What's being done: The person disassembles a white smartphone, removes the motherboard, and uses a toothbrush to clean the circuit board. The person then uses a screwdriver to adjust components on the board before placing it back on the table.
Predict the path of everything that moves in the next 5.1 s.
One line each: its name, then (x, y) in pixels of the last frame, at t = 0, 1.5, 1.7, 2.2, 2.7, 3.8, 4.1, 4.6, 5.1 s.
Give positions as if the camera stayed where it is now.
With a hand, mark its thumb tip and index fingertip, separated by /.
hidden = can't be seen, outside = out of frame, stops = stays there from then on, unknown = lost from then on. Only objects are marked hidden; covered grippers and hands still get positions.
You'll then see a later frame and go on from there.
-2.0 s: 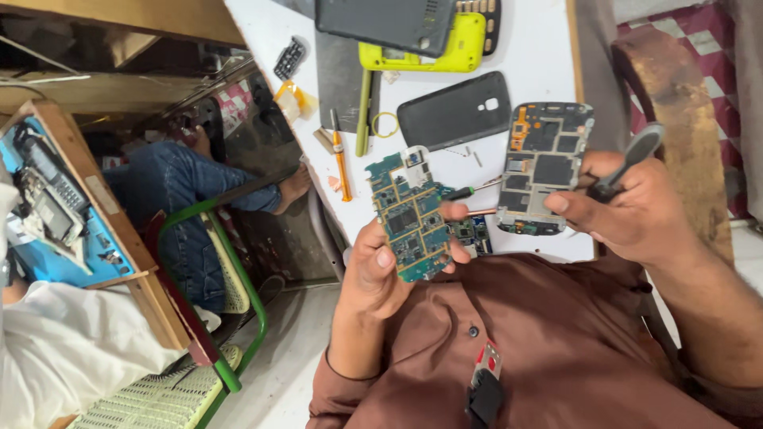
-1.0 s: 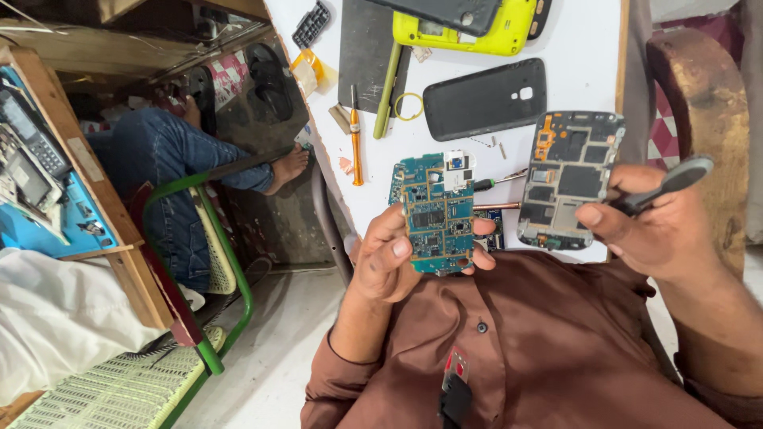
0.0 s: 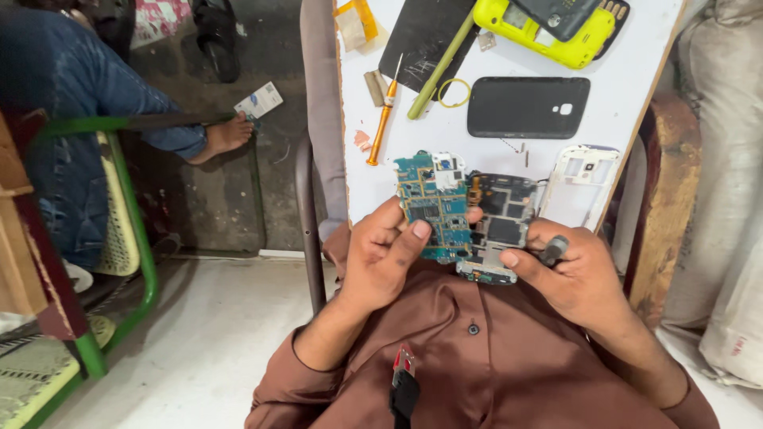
teal phone motherboard with gold lines: (434, 207) (459, 236) (458, 237) (419, 192) (403, 169) (340, 199) (345, 203) (406, 218) (429, 230)
grey phone screen chassis: (497, 228) hidden hidden (424, 267) (407, 248) (365, 264) (365, 267) (398, 280) (415, 298)
grey toothbrush: (547, 254) (527, 262) (524, 260) (485, 196) (481, 164) (462, 155) (451, 150) (537, 236) (488, 262)
left hand: (421, 226)/(442, 200) (445, 257)/(470, 241) (443, 254)/(467, 241) (408, 207)/(434, 183) (391, 184)/(417, 162) (334, 211)/(350, 193) (339, 215)/(354, 197) (389, 226)/(411, 212) (417, 243)/(434, 216)
right hand: (506, 257)/(507, 252) (491, 213)/(487, 204) (488, 214)/(482, 204) (440, 162)/(444, 142) (442, 128)/(454, 111) (480, 117)/(460, 112) (471, 105)/(452, 104) (487, 179)/(486, 154) (462, 220)/(436, 205)

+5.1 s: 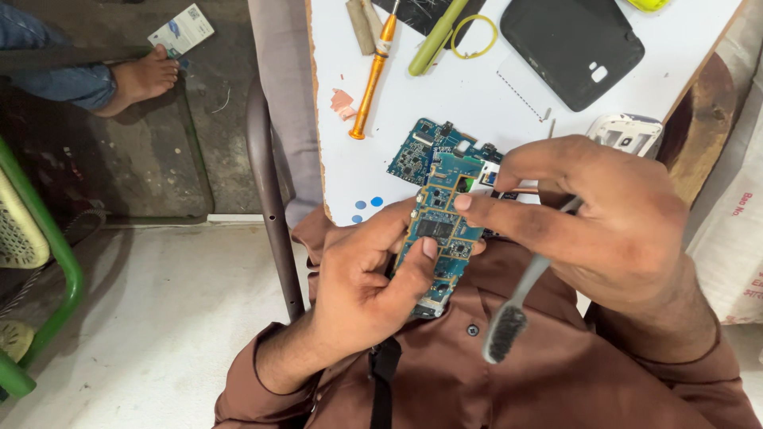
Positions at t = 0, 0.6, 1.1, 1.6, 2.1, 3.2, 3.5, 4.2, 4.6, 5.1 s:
teal phone motherboard with gold lines: (448, 224) (458, 230) (422, 213) (373, 205) (369, 200) stops
grey phone screen chassis: (429, 307) (432, 317) (405, 297) (367, 280) (363, 279) (370, 275) (368, 282) stops
grey toothbrush: (534, 272) (536, 300) (532, 154) (484, 90) (512, 101) (501, 125) (493, 119) (484, 141) (489, 149) (483, 136)
left hand: (432, 240)/(450, 202) (436, 249)/(468, 221) (403, 226)/(424, 194) (353, 214)/(376, 192) (350, 213)/(377, 188) (347, 210)/(367, 177) (350, 211)/(371, 187) stops
right hand: (494, 211)/(465, 195) (494, 218)/(498, 206) (528, 76)/(516, 83) (497, 47)/(487, 41) (532, 55)/(499, 26) (502, 73)/(498, 53) (500, 64)/(492, 51) (487, 86)/(481, 68) (488, 95)/(491, 82) (493, 85)/(488, 74)

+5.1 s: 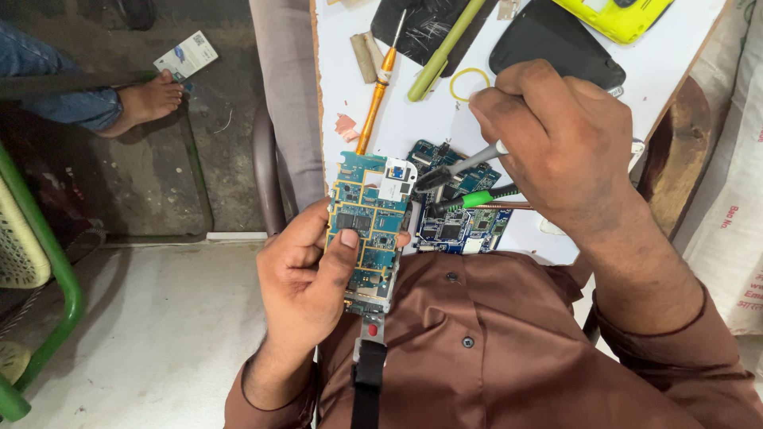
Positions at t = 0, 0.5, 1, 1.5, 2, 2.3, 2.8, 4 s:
teal phone motherboard with gold lines: (368, 217) (373, 216) (372, 216) (372, 219) (366, 218) (366, 215) (354, 223) (343, 221)
grey phone screen chassis: (371, 298) (373, 298) (371, 299) (369, 302) (364, 301) (364, 299) (367, 284) (369, 277)
grey toothbrush: (477, 158) (481, 198) (474, 194) (464, 194) (469, 184) (515, 206) (490, 209) (503, 167)
left hand: (351, 229)/(373, 205) (354, 227)/(373, 201) (353, 228)/(372, 200) (351, 230)/(373, 205) (346, 231)/(366, 202) (346, 227)/(370, 204) (339, 231)/(354, 204) (332, 230)/(342, 207)
right hand: (486, 112)/(482, 103) (481, 150)/(464, 138) (484, 151)/(467, 138) (473, 152)/(454, 138) (458, 137)/(467, 126) (494, 161)/(498, 149) (481, 195)/(485, 162) (513, 168)/(503, 141)

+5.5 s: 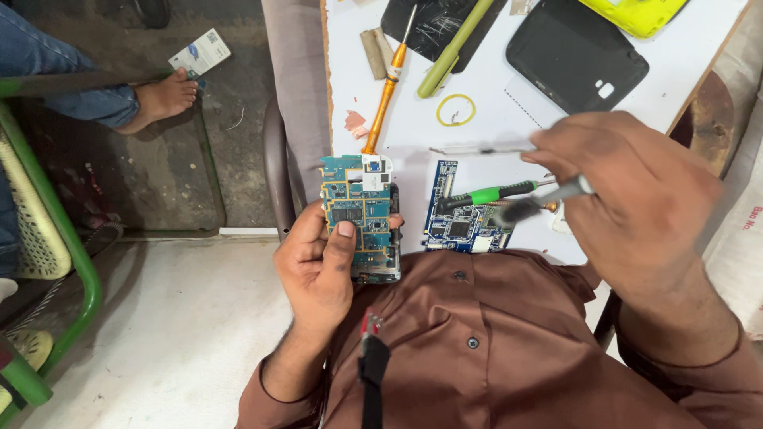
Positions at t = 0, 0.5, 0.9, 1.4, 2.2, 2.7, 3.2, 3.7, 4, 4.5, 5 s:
teal phone motherboard with gold lines: (358, 211) (361, 209) (361, 203) (360, 203) (338, 202) (327, 208) (308, 213) (315, 219) (313, 223) (311, 223) (337, 241)
grey phone screen chassis: (380, 269) (385, 269) (388, 262) (393, 253) (378, 252) (368, 260) (352, 265) (358, 275) (355, 275) (354, 275) (370, 294)
grey toothbrush: (563, 193) (561, 283) (654, 249) (741, 238) (673, 141) (661, 157) (498, 322) (511, 292) (503, 266) (495, 259) (502, 265)
square teal circuit board: (483, 150) (509, 206) (558, 181) (613, 170) (597, 114) (592, 112) (600, 99) stops
dark blue L-shaped circuit board: (466, 223) (466, 223) (466, 223) (466, 223) (466, 223) (466, 223) (466, 223) (471, 244) (469, 244) (463, 235) (463, 220)
left hand: (348, 220)/(362, 197) (351, 220)/(365, 196) (353, 217)/(367, 194) (354, 216)/(364, 193) (332, 215)/(338, 193) (321, 222)/(326, 193) (300, 226)/(310, 203) (307, 232)/(319, 207) (303, 235)/(317, 208) (304, 237)/(317, 210) (329, 251)/(345, 230)
right hand: (577, 172)/(551, 137) (546, 214)/(549, 222) (595, 203)/(613, 190) (672, 184)/(664, 160) (640, 119)/(666, 98) (624, 142)/(655, 114) (499, 302)/(467, 273) (511, 271)/(490, 247) (521, 258)/(492, 230) (497, 264)/(489, 225) (498, 253)/(506, 211)

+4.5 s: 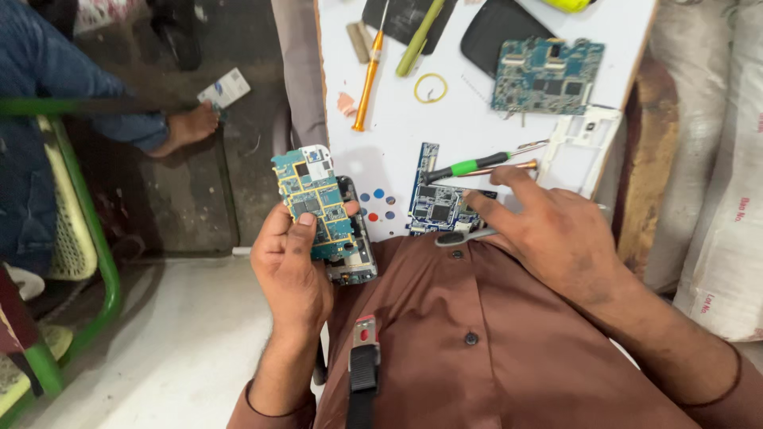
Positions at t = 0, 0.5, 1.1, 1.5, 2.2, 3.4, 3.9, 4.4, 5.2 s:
teal phone motherboard with gold lines: (314, 203) (337, 219) (352, 238) (335, 231) (320, 228) (309, 192) (319, 187) (323, 180) (325, 180)
grey phone screen chassis: (353, 250) (368, 267) (373, 288) (362, 287) (363, 276) (368, 235) (373, 231) (374, 224) (373, 222)
grey toothbrush: (482, 234) (488, 237) (503, 277) (503, 316) (528, 347) (509, 173) (475, 212) (476, 168) (454, 160)
dark blue L-shaped circuit board: (448, 206) (447, 192) (445, 169) stops
green and black screwdriver: (467, 167) (467, 167) (467, 167) (467, 167) (467, 167) (475, 133) (456, 175) (437, 219) (437, 219)
copper screwdriver: (501, 169) (501, 169) (501, 169) (501, 169) (501, 169) (501, 169) (501, 169) (471, 130) hidden
left hand: (307, 214)/(318, 191) (330, 228)/(344, 211) (341, 245)/(355, 230) (326, 244)/(337, 221) (313, 241)/(323, 216) (302, 208)/(317, 185) (311, 200)/(325, 175) (315, 192)/(326, 163) (318, 194)/(329, 170)
right hand: (483, 239)/(473, 202) (483, 228)/(487, 186) (474, 260)/(475, 220) (492, 298)/(471, 281) (524, 322)/(472, 313) (480, 152)/(499, 136) (462, 196)/(476, 179) (494, 143)/(459, 129) (472, 135)/(447, 126)

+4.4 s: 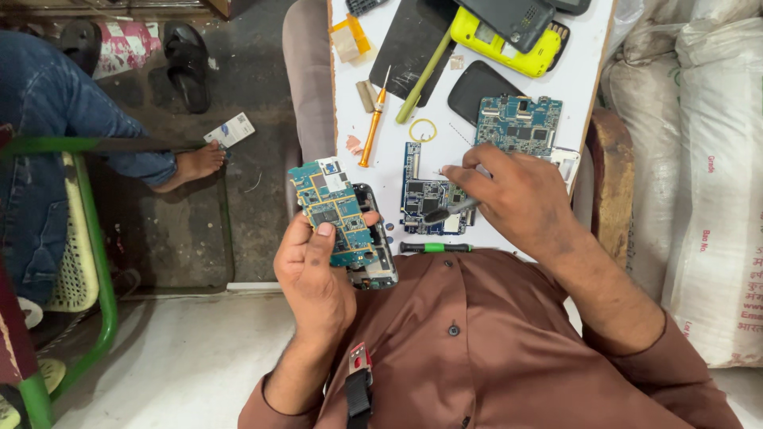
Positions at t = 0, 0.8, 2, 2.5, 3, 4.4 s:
teal phone motherboard with gold lines: (333, 212) (333, 213) (330, 217) (330, 215) (331, 216) (406, 209)
grey phone screen chassis: (376, 251) (375, 250) (371, 253) (371, 252) (374, 253) (421, 256)
grey toothbrush: (463, 205) (443, 198) (474, 211) (484, 210) (470, 213) (466, 173)
copper screwdriver: (459, 174) hidden (457, 169) (456, 173) (453, 178) (450, 144)
left hand: (326, 222)/(336, 198) (327, 224)/(337, 204) (323, 226)/(334, 205) (324, 226)/(332, 207) (324, 227)/(335, 204) (397, 220)/(409, 213)
right hand: (477, 185)/(448, 172) (458, 178)/(437, 170) (480, 189)/(461, 176) (466, 196)/(474, 175) (465, 199)/(465, 178) (467, 175)/(464, 147)

